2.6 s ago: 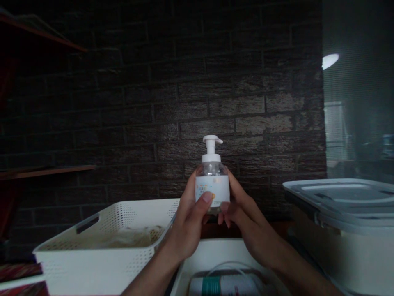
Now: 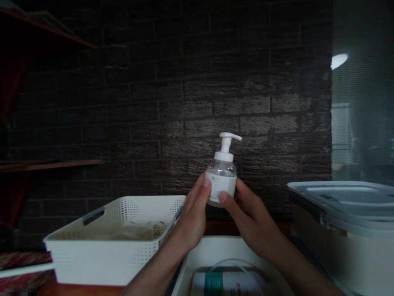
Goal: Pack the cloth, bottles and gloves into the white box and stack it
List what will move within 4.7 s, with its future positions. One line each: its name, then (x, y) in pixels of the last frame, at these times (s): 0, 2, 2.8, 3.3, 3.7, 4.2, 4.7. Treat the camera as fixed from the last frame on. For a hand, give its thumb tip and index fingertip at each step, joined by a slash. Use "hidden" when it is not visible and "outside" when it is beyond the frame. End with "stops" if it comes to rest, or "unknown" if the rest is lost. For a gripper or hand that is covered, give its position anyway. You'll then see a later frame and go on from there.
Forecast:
right hand: (221, 194)/(216, 182) (229, 190)/(229, 163) (237, 186)/(236, 162) (230, 192)/(219, 180) (232, 190)/(226, 168) (230, 195)/(232, 163) (217, 205)/(233, 163)

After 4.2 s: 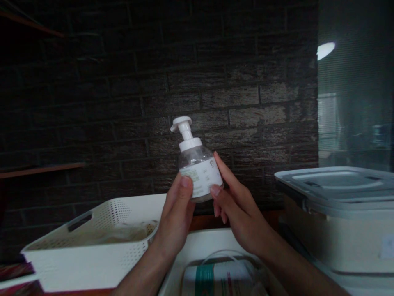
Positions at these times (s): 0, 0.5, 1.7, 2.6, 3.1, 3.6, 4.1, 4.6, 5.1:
clear pump soap bottle: (198, 168) (202, 173) (194, 177) (194, 175) (194, 177) (194, 175) (206, 179) (209, 190) (210, 193)
left hand: (188, 176)/(199, 164) (197, 177)/(205, 166) (175, 173)/(196, 171) unknown
right hand: (211, 189)/(216, 157) (199, 201)/(217, 157) (204, 200)/(210, 160) (199, 201)/(205, 168) (197, 209)/(206, 170) (196, 209)/(206, 168) (203, 198)/(207, 174) (207, 203)/(207, 175) (211, 202)/(208, 173)

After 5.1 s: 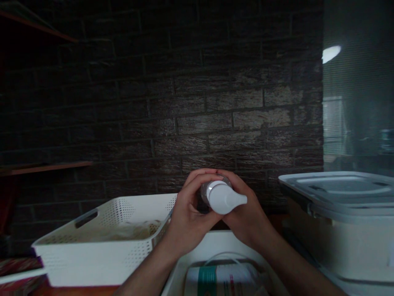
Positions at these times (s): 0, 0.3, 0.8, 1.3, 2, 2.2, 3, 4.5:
clear pump soap bottle: (215, 194) (216, 194) (216, 194) (215, 190) (210, 200) (207, 203) (199, 216) (212, 189)
left hand: (230, 207)/(224, 182) (230, 206)/(224, 182) (231, 206)/(225, 182) (229, 199)/(222, 175) (204, 179)/(206, 165) (198, 174)/(201, 161) (193, 173)/(202, 169) (212, 187)/(216, 173)
right hand: (216, 203)/(214, 174) (218, 203)/(214, 175) (218, 203)/(214, 175) (213, 207)/(212, 178) (200, 228)/(205, 197) (199, 231)/(204, 199) unknown

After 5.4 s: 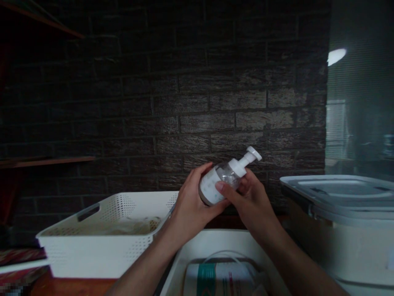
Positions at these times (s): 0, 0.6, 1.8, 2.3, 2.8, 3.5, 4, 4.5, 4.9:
clear pump soap bottle: (222, 181) (227, 180) (226, 178) (234, 193) (214, 232) (220, 283) outside outside outside
left hand: (226, 199)/(214, 166) (214, 180)/(227, 179) (200, 179)/(206, 168) (238, 219)/(227, 176) (215, 257)/(213, 223) outside/(212, 285) outside/(206, 295) unknown
right hand: (218, 183)/(225, 171) (236, 165)/(224, 171) (241, 162)/(229, 163) (241, 193)/(238, 183) (260, 255)/(252, 230) outside/(242, 290) outside outside/(236, 288) (259, 271)/(249, 245)

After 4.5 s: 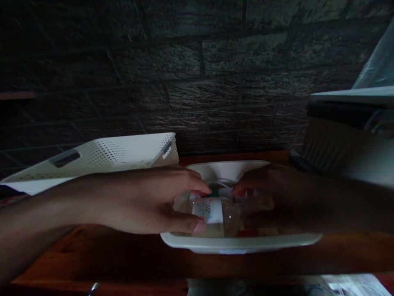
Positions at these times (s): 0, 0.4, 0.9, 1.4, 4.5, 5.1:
white disposable gloves: (123, 166) (123, 166) (123, 166) (123, 166) (118, 148) (157, 64)
right hand: (246, 225)/(238, 206) (268, 193)/(256, 172) (287, 193)/(279, 164) (293, 198)/(280, 165) (119, 136)/(123, 129) outside/(143, 2)

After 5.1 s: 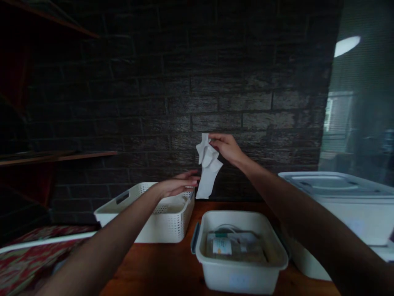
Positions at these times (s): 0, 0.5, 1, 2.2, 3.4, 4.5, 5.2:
white disposable gloves: (207, 166) (235, 168) (236, 198) (241, 192) (239, 195) (239, 201) (237, 199)
left hand: (198, 183)/(201, 172) (225, 179)/(226, 178) (234, 192)/(232, 181) (224, 178)/(227, 177) (227, 177)/(230, 177) (226, 177)/(235, 184) (227, 178)/(229, 189)
right hand: (211, 143)/(202, 140) (249, 152)/(242, 150) (224, 182)/(222, 182) (243, 169)/(245, 184) (238, 173)/(237, 181) (243, 168)/(243, 186) (236, 174)/(234, 188)

